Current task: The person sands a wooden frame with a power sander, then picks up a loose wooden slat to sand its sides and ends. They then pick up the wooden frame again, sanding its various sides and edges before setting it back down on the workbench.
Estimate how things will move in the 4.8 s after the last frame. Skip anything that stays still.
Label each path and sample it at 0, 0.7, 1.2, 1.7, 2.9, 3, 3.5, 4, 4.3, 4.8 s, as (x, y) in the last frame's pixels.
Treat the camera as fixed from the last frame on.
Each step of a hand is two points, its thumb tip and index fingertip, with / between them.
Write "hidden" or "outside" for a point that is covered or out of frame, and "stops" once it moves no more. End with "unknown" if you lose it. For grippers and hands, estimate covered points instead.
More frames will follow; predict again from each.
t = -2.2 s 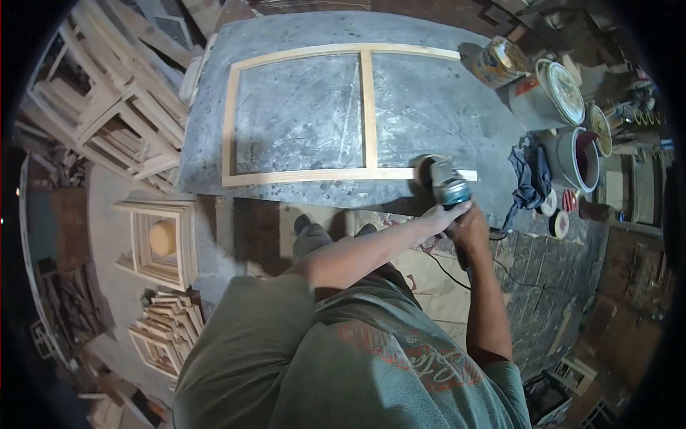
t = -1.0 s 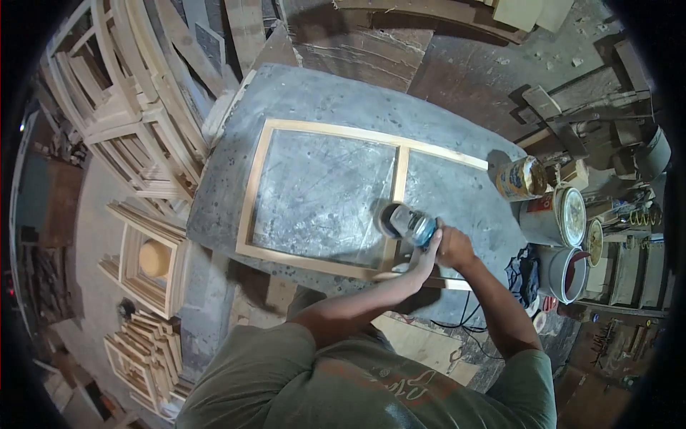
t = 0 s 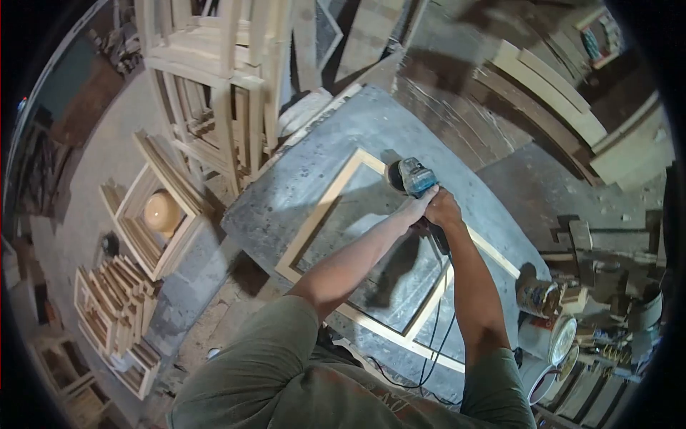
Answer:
blue and black power sander: (422, 184) (312, 254) (345, 196) (398, 168) (504, 272) (511, 278) (518, 283) (521, 288) (498, 257) (475, 282)
left hand: (439, 185)/(434, 198) (323, 255)/(328, 253) (361, 195)/(365, 199) (411, 166)/(412, 177) (516, 280)/(505, 277) (522, 287)/(511, 286) (528, 294)/(512, 295) (533, 298)/(517, 298) (510, 266)/(495, 275) (490, 294)/(474, 286)
right hand: (423, 199)/(435, 192) (331, 268)/(333, 253) (363, 211)/(368, 197) (401, 181)/(414, 171) (501, 282)/(507, 281) (507, 289)/(513, 288) (507, 291)/(512, 291) (512, 295)/(516, 297) (492, 268)/(498, 268) (470, 298)/(483, 291)

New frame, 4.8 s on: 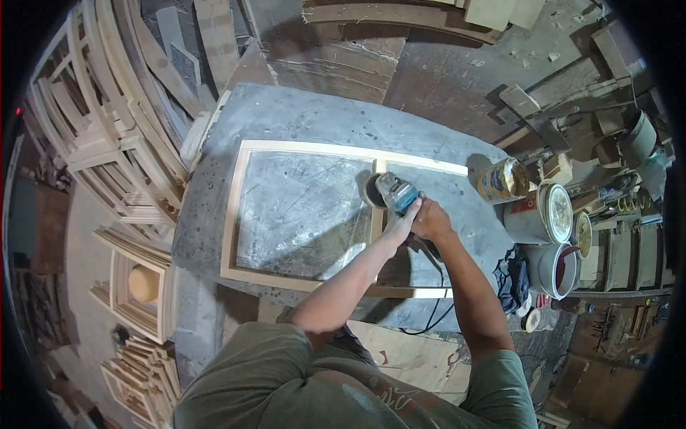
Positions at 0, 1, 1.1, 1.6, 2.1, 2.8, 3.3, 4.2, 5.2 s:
blue and black power sander: (403, 197) (487, 380) (475, 380) (420, 283) (445, 272) (398, 268) (432, 275) (462, 272) (487, 312)
pale wooden frame with crossbar: (377, 221) (382, 228) (384, 244) (375, 266) (377, 251) (377, 244) (377, 240) (375, 235) (407, 240)
left hand: (420, 200)/(411, 203) (320, 300)/(304, 261) (316, 296)/(291, 252) (319, 310)/(276, 260) (317, 280)/(284, 225) (323, 259)/(291, 208) (326, 258)/(292, 211) (323, 247)/(292, 209) (378, 262)/(346, 215)
right hand: (404, 215)/(420, 202) (482, 381)/(488, 374) (474, 374)/(478, 368) (403, 299)/(431, 281) (431, 289)/(453, 276) (385, 291)/(415, 268) (417, 297)/(446, 275) (447, 287)/(472, 275) (472, 317)/(485, 309)

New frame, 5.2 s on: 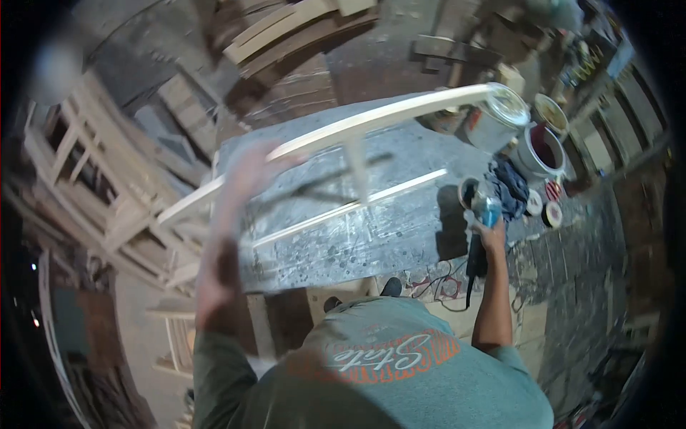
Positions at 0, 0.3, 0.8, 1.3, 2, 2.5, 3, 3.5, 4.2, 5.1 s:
blue and black power sander: (486, 213) (450, 247) (368, 210) (316, 229) (385, 210) (391, 205) (341, 227) (408, 281) (456, 278) (262, 311)
pale wooden frame with crossbar: (357, 168) (405, 167) (373, 173) (342, 178) (366, 165) (374, 165) (360, 173) (358, 184) (296, 227) (272, 228)
left hand: (305, 159)/(289, 153) (390, 149)/(365, 139) (265, 180)/(255, 164) (261, 178)/(253, 170) (264, 174)/(257, 158) (266, 177)/(258, 164) (264, 178)/(254, 165) (247, 199)/(234, 185) (196, 277)/(177, 268) (231, 280)/(223, 285)
right hand: (474, 223)/(485, 213) (441, 264)/(452, 246) (366, 233)/(386, 204) (318, 251)/(330, 221) (379, 230)/(397, 210) (383, 225)/(405, 203) (339, 249)/(359, 222) (400, 302)/(415, 272) (448, 290)/(451, 267) (280, 344)/(267, 291)

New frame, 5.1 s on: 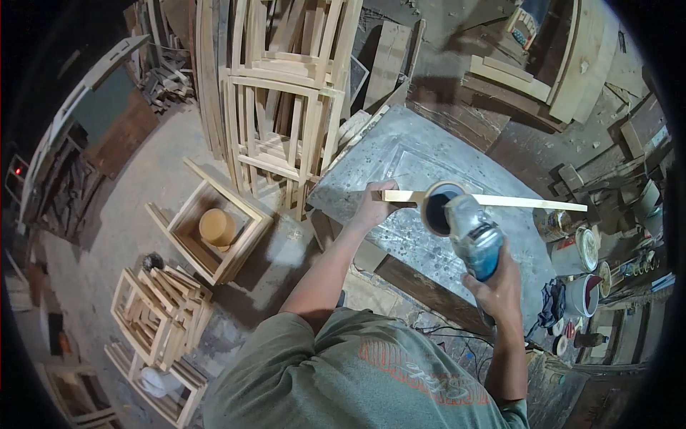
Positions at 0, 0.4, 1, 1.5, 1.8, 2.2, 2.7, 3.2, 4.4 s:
blue and black power sander: (478, 245) (430, 241) (430, 236) (464, 238) (499, 240) (542, 242) (449, 227) (483, 223) (513, 217)
pale wooden frame with crossbar: (493, 201) (490, 200) (489, 201) (495, 199) (495, 198) (496, 194) (493, 193) (496, 192) (503, 188)
left hand: (406, 204)/(395, 201) (406, 209)/(409, 199) (408, 212)/(411, 195) (403, 203)/(395, 199) (403, 201)/(394, 199) (406, 199)/(397, 198) (408, 193)/(406, 187) (399, 193)/(396, 192) (408, 187)/(398, 185)
right hand: (470, 278)/(496, 234) (434, 274)/(448, 218) (435, 267)/(450, 215) (462, 268)/(481, 221) (494, 267)/(512, 233) (528, 261)/(540, 237) (451, 260)/(468, 212) (482, 259)/(502, 217) (507, 249)/(526, 215)

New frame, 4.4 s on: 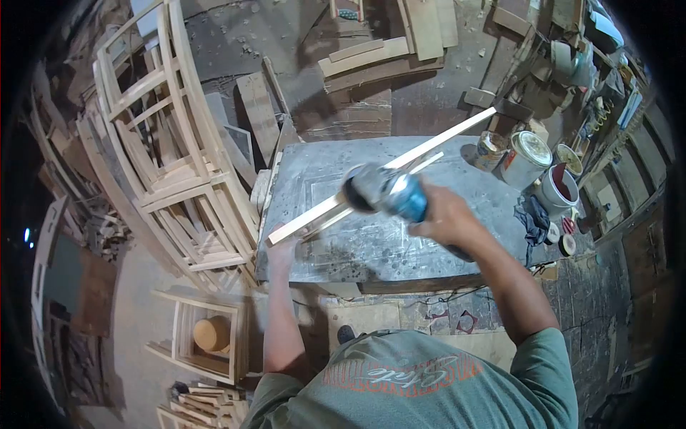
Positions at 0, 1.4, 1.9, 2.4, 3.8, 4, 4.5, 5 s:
blue and black power sander: (403, 197) (527, 284) (540, 336) (546, 315) (503, 266) (500, 267) (456, 282) (510, 257)
pale wooden frame with crossbar: (392, 169) (417, 162) (445, 196) (453, 283) (424, 283) (424, 283) (421, 285) (432, 280)
left hand: (304, 229)/(295, 233) (310, 199)/(305, 168) (412, 188)/(382, 180) (415, 282)/(386, 277) (401, 296)/(388, 291) stops
right hand: (413, 231)/(418, 184) (525, 282)/(523, 281) (542, 330)/(538, 326) (546, 308)/(543, 309) (499, 279)/(508, 267) (497, 283)/(507, 268) (463, 301)/(470, 280) (507, 274)/(516, 263)

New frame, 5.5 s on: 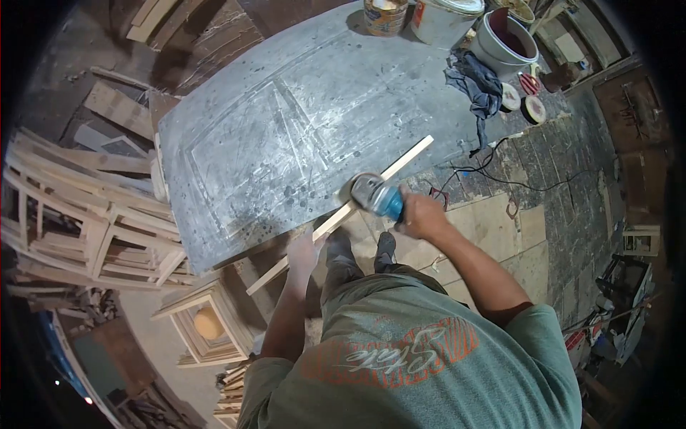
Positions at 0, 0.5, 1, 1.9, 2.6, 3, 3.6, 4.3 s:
blue and black power sander: (387, 202) (414, 179) (441, 158) (527, 223) (483, 213) (390, 196) (250, 193) (270, 159)
pale wooden frame with crossbar: (345, 212) (350, 210) (355, 204) (313, 258) (146, 88) (163, 122) (146, 149) (155, 136)
left hand: (327, 235)/(311, 234) (326, 235)/(312, 235) (326, 235)/(311, 236) (185, 328)/(174, 302) (146, 210)/(164, 212) (160, 220)/(177, 221) (138, 238)/(151, 227) (135, 234)/(150, 228)
right hand: (401, 226)/(406, 198) (422, 208)/(431, 182) (446, 184)/(458, 162) (523, 217)/(527, 212) (476, 218)/(481, 203) (382, 211)/(390, 190) (262, 217)/(265, 182) (280, 180)/(288, 155)

